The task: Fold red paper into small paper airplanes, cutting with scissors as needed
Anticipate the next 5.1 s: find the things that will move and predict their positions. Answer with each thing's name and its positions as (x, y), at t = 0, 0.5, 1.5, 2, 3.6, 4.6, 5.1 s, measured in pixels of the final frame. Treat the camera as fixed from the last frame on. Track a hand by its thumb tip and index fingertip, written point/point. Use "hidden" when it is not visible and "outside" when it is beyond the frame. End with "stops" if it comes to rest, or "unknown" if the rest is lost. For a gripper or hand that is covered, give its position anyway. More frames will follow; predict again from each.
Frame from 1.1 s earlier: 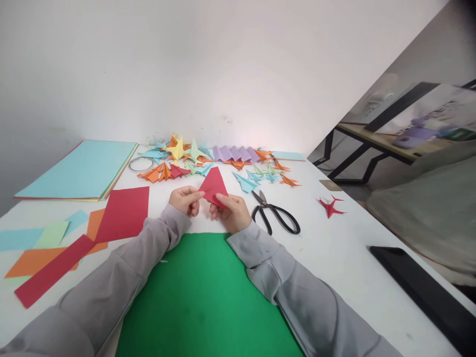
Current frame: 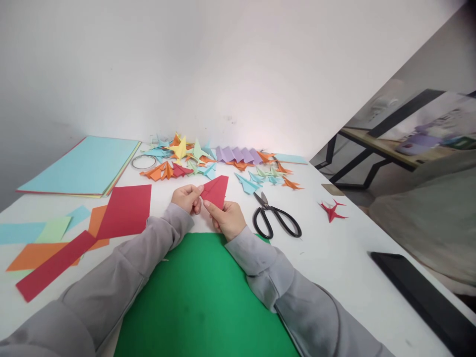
folded red paper: (216, 191) (218, 213) (218, 208) (218, 233) (222, 238) (222, 225) (212, 237)
left hand: (207, 185)/(194, 199) (216, 197)/(201, 205) (217, 195)/(205, 200) (223, 219)/(212, 217) (225, 223)/(221, 228) (225, 216)/(213, 221) (225, 212)/(206, 221)
right hand: (203, 201)/(212, 217) (216, 196)/(214, 204) (213, 198)/(214, 198) (215, 201)/(221, 215) (214, 210)/(228, 221) (225, 192)/(229, 214) (209, 224)/(206, 228)

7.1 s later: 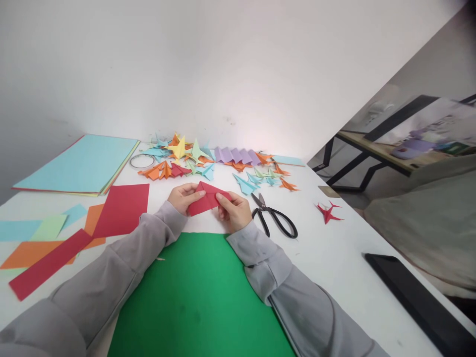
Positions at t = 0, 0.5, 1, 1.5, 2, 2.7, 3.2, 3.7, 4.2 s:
folded red paper: (207, 198) (205, 200) (207, 201) (207, 204) (204, 206) (204, 212) stops
left hand: (207, 192)/(205, 188) (204, 189)/(201, 188) (210, 200)/(204, 197) (211, 199)/(206, 197) (209, 195)/(205, 196) (211, 198)/(205, 202) (211, 200)/(207, 196) (209, 197)/(208, 193) (209, 197)/(209, 192)
right hand: (216, 194)/(216, 199) (209, 202)/(211, 202) (205, 204)/(209, 209) (203, 203)/(213, 224) (205, 202)/(209, 222) (213, 197)/(213, 207) (211, 199)/(211, 203) (209, 205)/(211, 203) (211, 201)/(212, 205)

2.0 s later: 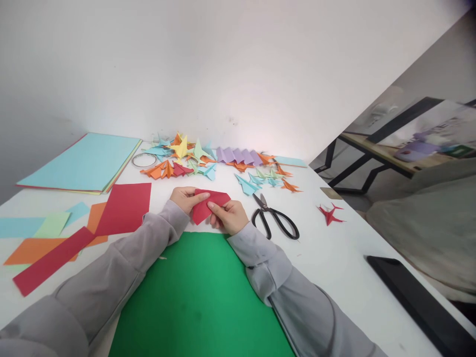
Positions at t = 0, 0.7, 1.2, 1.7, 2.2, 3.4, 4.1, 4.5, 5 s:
folded red paper: (206, 205) (205, 212) (205, 211) (204, 213) (205, 213) (202, 214) stops
right hand: (207, 202)/(210, 222) (215, 196)/(215, 206) (213, 199)/(213, 202) (211, 205)/(213, 203) (213, 201)/(214, 205) (212, 203)/(210, 218) (211, 204)/(209, 216) stops

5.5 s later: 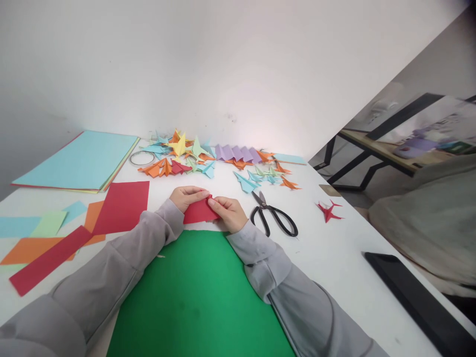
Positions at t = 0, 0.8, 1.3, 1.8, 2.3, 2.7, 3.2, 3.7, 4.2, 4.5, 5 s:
folded red paper: (199, 211) (200, 212) (199, 213) (201, 213) (202, 214) (202, 214) (201, 214) (202, 215) (203, 213) (204, 218) (206, 224)
left hand: (210, 192)/(207, 192) (213, 194)/(207, 193) (214, 196)/(208, 194) (213, 193)/(207, 194) (213, 196)/(209, 195) (214, 197)/(207, 199) (214, 193)/(206, 199) (214, 196)/(206, 200) (213, 194)/(206, 200) (212, 201)/(204, 205) (216, 203)/(208, 211)
right hand: (208, 199)/(208, 212) (204, 203)/(210, 214) (205, 203)/(213, 215) (208, 200)/(213, 213) (208, 200)/(214, 213) (208, 201)/(214, 214) (207, 202)/(212, 214) (207, 203)/(212, 213) (209, 201)/(213, 212) (207, 199)/(217, 215) (207, 204)/(220, 217)

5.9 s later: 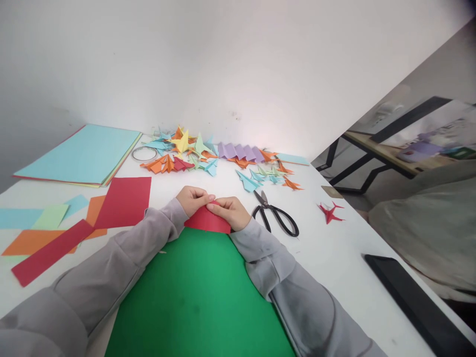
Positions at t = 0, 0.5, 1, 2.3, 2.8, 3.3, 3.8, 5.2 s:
folded red paper: (207, 220) (207, 220) (202, 212) (223, 211) (224, 212) (222, 189) stops
left hand: (219, 198)/(208, 207) (218, 198)/(208, 208) (216, 196)/(207, 199) (222, 205)/(208, 208) (224, 205)/(206, 209) (218, 191)/(206, 197) (218, 195)/(206, 202) (215, 194)/(212, 197)
right hand: (206, 206)/(210, 215) (207, 213)/(208, 217) (205, 210)/(217, 214) (216, 196)/(219, 204) (227, 183)/(223, 199) (213, 198)/(215, 200) stops

